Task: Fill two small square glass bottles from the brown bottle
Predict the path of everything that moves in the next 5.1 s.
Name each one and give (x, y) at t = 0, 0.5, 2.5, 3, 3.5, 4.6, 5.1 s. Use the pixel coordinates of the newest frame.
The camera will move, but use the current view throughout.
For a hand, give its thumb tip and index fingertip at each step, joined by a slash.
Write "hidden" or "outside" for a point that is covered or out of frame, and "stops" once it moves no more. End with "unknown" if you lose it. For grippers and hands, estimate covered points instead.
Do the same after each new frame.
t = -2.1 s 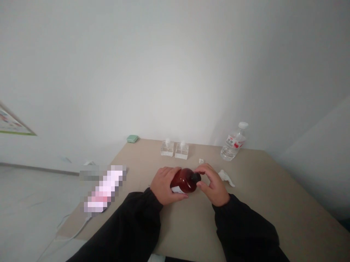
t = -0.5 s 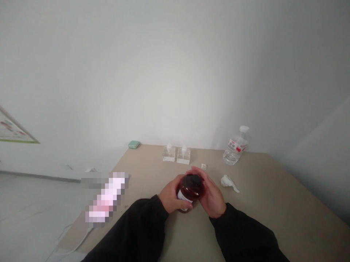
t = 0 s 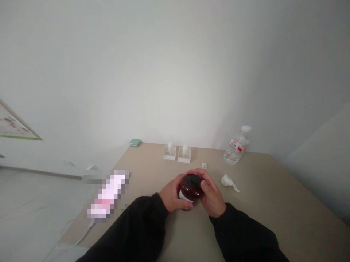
brown bottle: (190, 189) (189, 191) (182, 177) (182, 196) (179, 216) (179, 181) (174, 177)
black bottle cap: (196, 180) (194, 182) (188, 163) (190, 170) (202, 201) (184, 165) (179, 160)
crumpled white tissue: (229, 182) (229, 182) (195, 168) (199, 178) (184, 189) (170, 190) (171, 185)
left hand: (195, 209)/(193, 177) (195, 211)/(193, 178) (187, 183)/(180, 164) (176, 181)/(189, 185) (179, 198)/(187, 201) (175, 170)/(183, 184) (170, 167)/(180, 178)
right hand: (200, 180)/(193, 173) (197, 182)/(189, 176) (194, 180)/(192, 166) (204, 177)/(193, 168) (217, 194)/(186, 195) (175, 233)/(164, 207) (174, 236)/(164, 200)

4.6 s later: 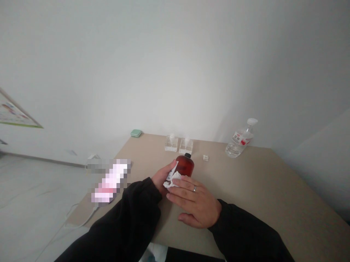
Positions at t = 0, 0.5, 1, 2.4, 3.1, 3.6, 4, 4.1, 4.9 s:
brown bottle: (182, 171) (176, 168) (178, 178) (178, 171) (177, 171) (180, 181) (176, 168) stops
black bottle cap: (188, 156) (182, 151) (189, 154) (185, 155) (184, 153) (193, 156) (182, 149) stops
crumpled white tissue: (173, 180) (174, 175) (189, 158) (172, 181) (171, 185) (190, 161) (175, 176) (172, 180) (178, 175)
left hand: (178, 160)/(185, 175) (172, 158)/(183, 168) (177, 159)/(187, 166) (172, 158)/(185, 170) (172, 158)/(183, 169) (180, 170)/(185, 161) (171, 159)/(183, 165) stops
right hand: (178, 219)/(167, 195) (176, 221)/(167, 189) (185, 192)/(183, 165) (177, 221)/(167, 197) (176, 235)/(164, 205) (186, 191)/(182, 169) (176, 220)/(167, 192) (174, 226)/(164, 200) (179, 213)/(171, 189)

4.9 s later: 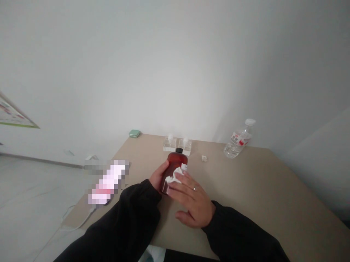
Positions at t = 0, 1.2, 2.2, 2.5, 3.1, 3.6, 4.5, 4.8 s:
brown bottle: (174, 171) (176, 164) (177, 170) (178, 172) (188, 172) (199, 144) stops
black bottle cap: (179, 151) (158, 159) (177, 163) (181, 164) (192, 167) (203, 133) stops
crumpled white tissue: (176, 176) hidden (239, 161) (234, 163) (238, 166) stops
left hand: (169, 160)/(183, 167) (181, 175)/(174, 158) (182, 182)/(174, 158) (181, 184)/(175, 159) (189, 187)/(183, 160) (167, 150)/(158, 137) unknown
right hand: (175, 214)/(168, 190) (206, 164)/(193, 155) (246, 158)/(238, 152) (230, 161)/(229, 157) (187, 181)/(195, 157) (196, 142)/(209, 131) (192, 142)/(203, 133) (192, 142)/(204, 134)

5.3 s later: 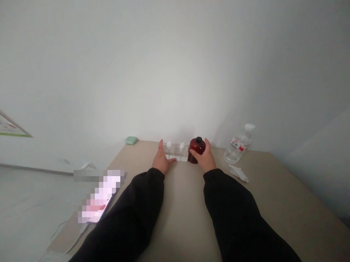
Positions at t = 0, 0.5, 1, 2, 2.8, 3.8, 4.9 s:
left hand: (175, 159)/(161, 140) (172, 167)/(156, 146) (146, 200)/(148, 189) (99, 218)/(89, 201) (102, 215)/(91, 199) stops
right hand: (191, 150)/(205, 138) (210, 161)/(210, 153) (202, 181)/(197, 180) (201, 181)/(196, 178) stops

